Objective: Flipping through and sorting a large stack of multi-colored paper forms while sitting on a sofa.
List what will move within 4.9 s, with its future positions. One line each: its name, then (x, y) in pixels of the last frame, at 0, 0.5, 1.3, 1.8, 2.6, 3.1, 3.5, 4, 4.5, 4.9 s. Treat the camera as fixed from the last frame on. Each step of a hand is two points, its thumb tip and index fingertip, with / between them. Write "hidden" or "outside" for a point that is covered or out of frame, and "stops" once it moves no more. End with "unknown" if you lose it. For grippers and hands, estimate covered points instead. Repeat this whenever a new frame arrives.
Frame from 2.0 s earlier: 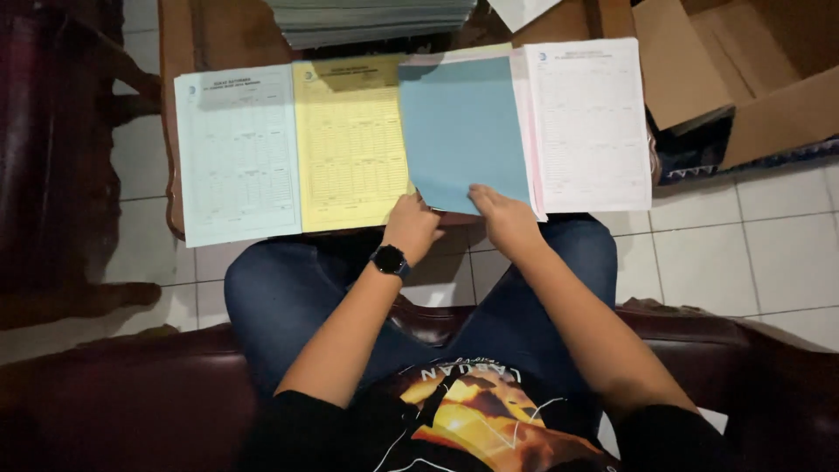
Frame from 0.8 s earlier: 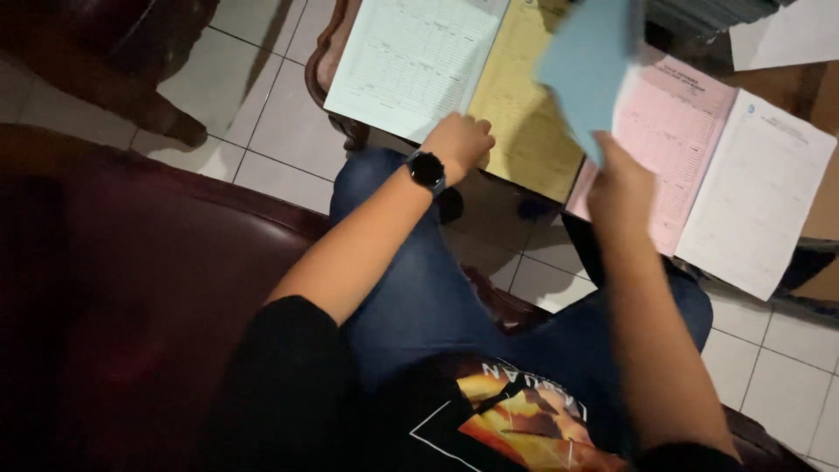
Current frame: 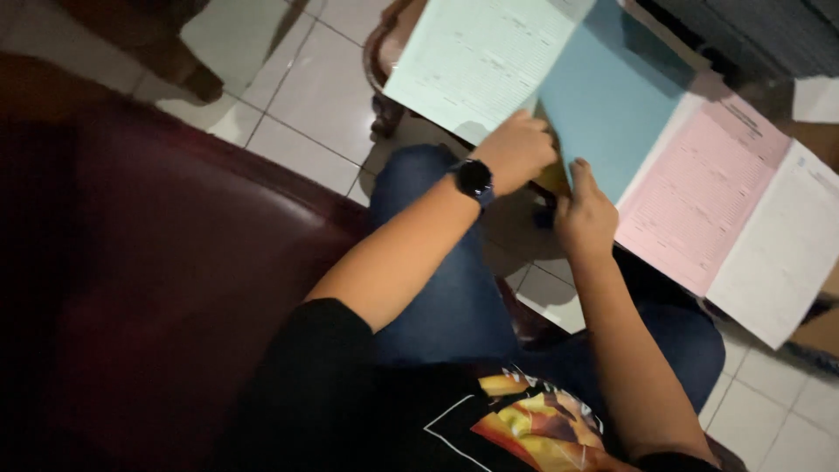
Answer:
bundle of multi-colored forms with blue cover sheet: (619, 98) (633, 86) (496, 49) outside (806, 259) (777, 258) (774, 257) (783, 262) (778, 270) (777, 273)
left hand: (547, 164)/(540, 167) (465, 88)/(472, 77) (402, 99)/(387, 102) (477, 57)/(476, 41) (695, 299)/(690, 305) (700, 306)/(697, 295) (715, 299)/(700, 300) (724, 291)/(709, 297) (696, 315)/(709, 299) (709, 303)/(707, 306)
right hand: (566, 197)/(571, 164) (647, 180)/(641, 165) (436, 140)/(465, 110) (511, 83)/(506, 73) (769, 310)/(774, 284) (743, 319)/(742, 289) (738, 323)/(742, 289) (746, 311)/(742, 286) (752, 333)/(750, 300) (745, 333)/(747, 304)

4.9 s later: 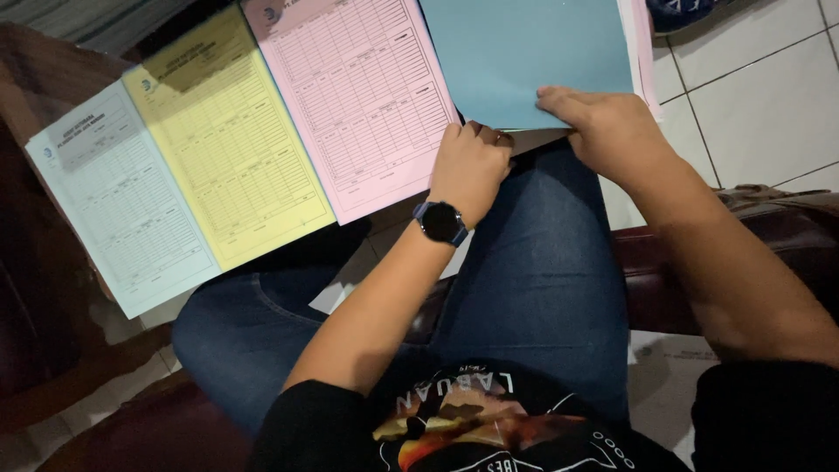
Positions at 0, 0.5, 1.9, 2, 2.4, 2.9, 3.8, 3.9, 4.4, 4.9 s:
bundle of multi-colored forms with blue cover sheet: (531, 39) (524, 23) outside outside (568, 2) (555, 15) (400, 74) (394, 74) (390, 63) (386, 55)
left hand: (501, 149)/(500, 156) (493, 153)/(495, 161) (343, 357)/(349, 359) (333, 368)/(340, 365) (349, 315)/(363, 316) (357, 303)/(363, 292) (391, 211)/(378, 198) (394, 215)/(379, 201) (384, 216)/(380, 214) (382, 200)/(382, 199)
right hand: (580, 123)/(542, 101) (578, 127)/(541, 107) (612, 107)/(574, 79) (613, 113)/(581, 84) (619, 145)/(574, 107) (604, 142)/(562, 108) (463, 166)/(425, 141) (460, 172)/(423, 147) (457, 164)/(429, 145) (461, 153)/(423, 127)

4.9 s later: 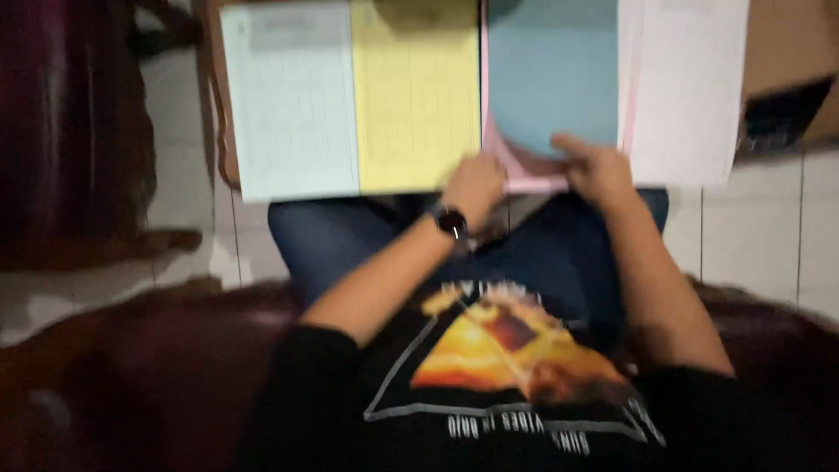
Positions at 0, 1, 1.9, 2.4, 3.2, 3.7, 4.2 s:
bundle of multi-colored forms with blue cover sheet: (554, 72) (546, 80) (473, 61) (418, 76) (331, 71) (476, 72) (713, 82)
left hand: (501, 180)/(498, 180) (501, 181)/(489, 183) (391, 187)/(389, 164) (383, 168)/(379, 170) (297, 167)/(291, 166) (494, 222)/(504, 208) (612, 190)/(606, 179)
right hand: (573, 170)/(554, 138) (560, 167)/(541, 150) (489, 141)/(475, 116) (439, 167)/(419, 145) (314, 174)/(318, 137) (588, 90)/(604, 91) (701, 141)/(689, 136)

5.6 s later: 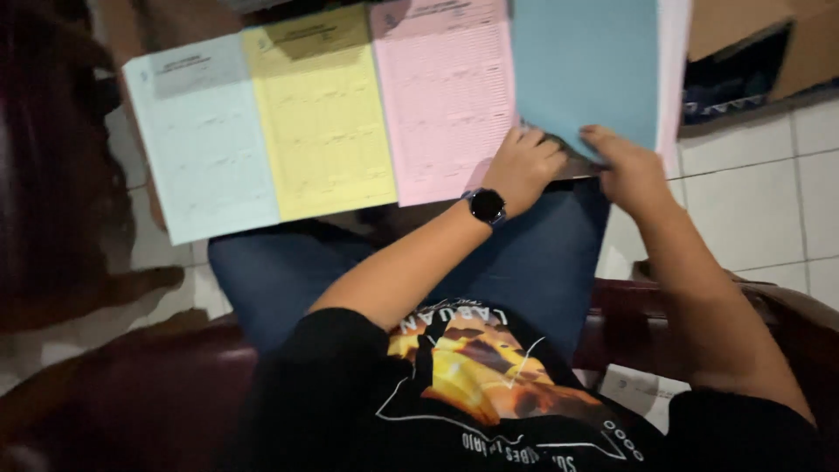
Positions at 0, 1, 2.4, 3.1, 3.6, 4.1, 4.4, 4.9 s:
bundle of multi-colored forms with blue cover sheet: (593, 66) (442, 92) (187, 132) (249, 105) (615, 68) (593, 81) (528, 76) (446, 91)
left hand: (562, 159)/(561, 162) (428, 191)/(422, 197) (212, 230)/(212, 229) (326, 226)/(315, 246) (552, 170)/(559, 172) (572, 163)/(566, 166) (441, 208)/(432, 179) (433, 191)/(427, 191)
right hand: (589, 164)/(581, 133) (475, 189)/(452, 163) (234, 190)/(224, 189) (352, 101)/(356, 101) (634, 125)/(608, 107) (611, 173)/(596, 142) (555, 147)/(532, 121) (477, 184)/(459, 160)

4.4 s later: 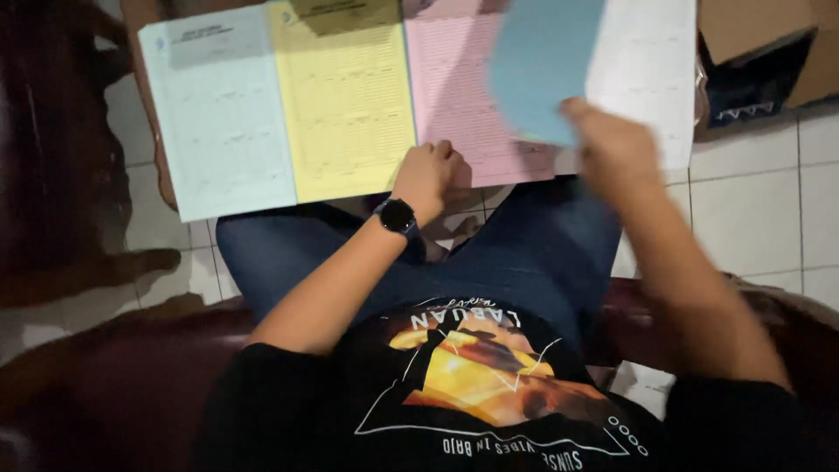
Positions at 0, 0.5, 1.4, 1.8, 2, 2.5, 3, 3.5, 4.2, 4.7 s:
bundle of multi-colored forms with blue cover sheet: (564, 59) (477, 73) (326, 81) (211, 110) (232, 108) (250, 61) (693, 62) (619, 84) (619, 89) (629, 65)
left hand: (462, 193)/(455, 163) (461, 172)/(454, 172) (276, 177)/(261, 166) (219, 209)/(213, 207) (227, 203)/(223, 202) (266, 192)/(259, 173) (588, 176)/(590, 179) (584, 164)/(581, 176) (581, 168)/(577, 181) (509, 170)/(487, 166)
right hand: (585, 133)/(565, 104) (501, 169)/(485, 144) (365, 146)/(352, 132) (248, 174)/(237, 172) (264, 181)/(254, 171) (330, 87)/(331, 78) (706, 100)/(684, 84) (633, 171)/(612, 146) (626, 168)/(608, 145) (662, 158)/(636, 121)

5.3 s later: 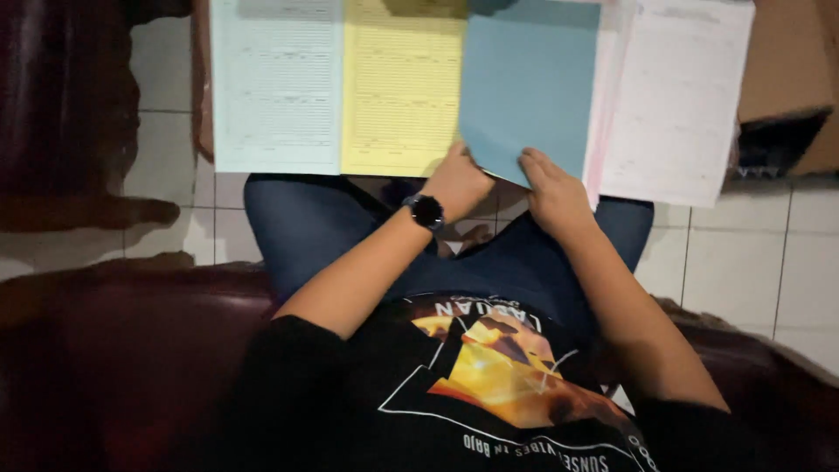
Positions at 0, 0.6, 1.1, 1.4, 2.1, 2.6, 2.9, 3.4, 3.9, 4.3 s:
bundle of multi-colored forms with blue cover sheet: (535, 94) (546, 79) (538, 88) (534, 93) (537, 95) (543, 86) stops
left hand: (493, 175)/(489, 182) (497, 195)/(488, 175) (496, 185)/(488, 179) (481, 177)/(477, 181) (485, 179)/(480, 181) (478, 163)/(474, 148) (484, 170)/(477, 149) (483, 170)/(477, 150) (489, 179)/(478, 154) (494, 184)/(478, 150)
right hand: (539, 185)/(523, 155) (566, 178)/(560, 160) (552, 187)/(537, 157) (543, 191)/(530, 160) (540, 192)/(528, 160) (544, 177)/(544, 170) (544, 180)/(543, 172) (542, 181)/(543, 171) (543, 181)/(541, 162) (544, 181)/(539, 171)

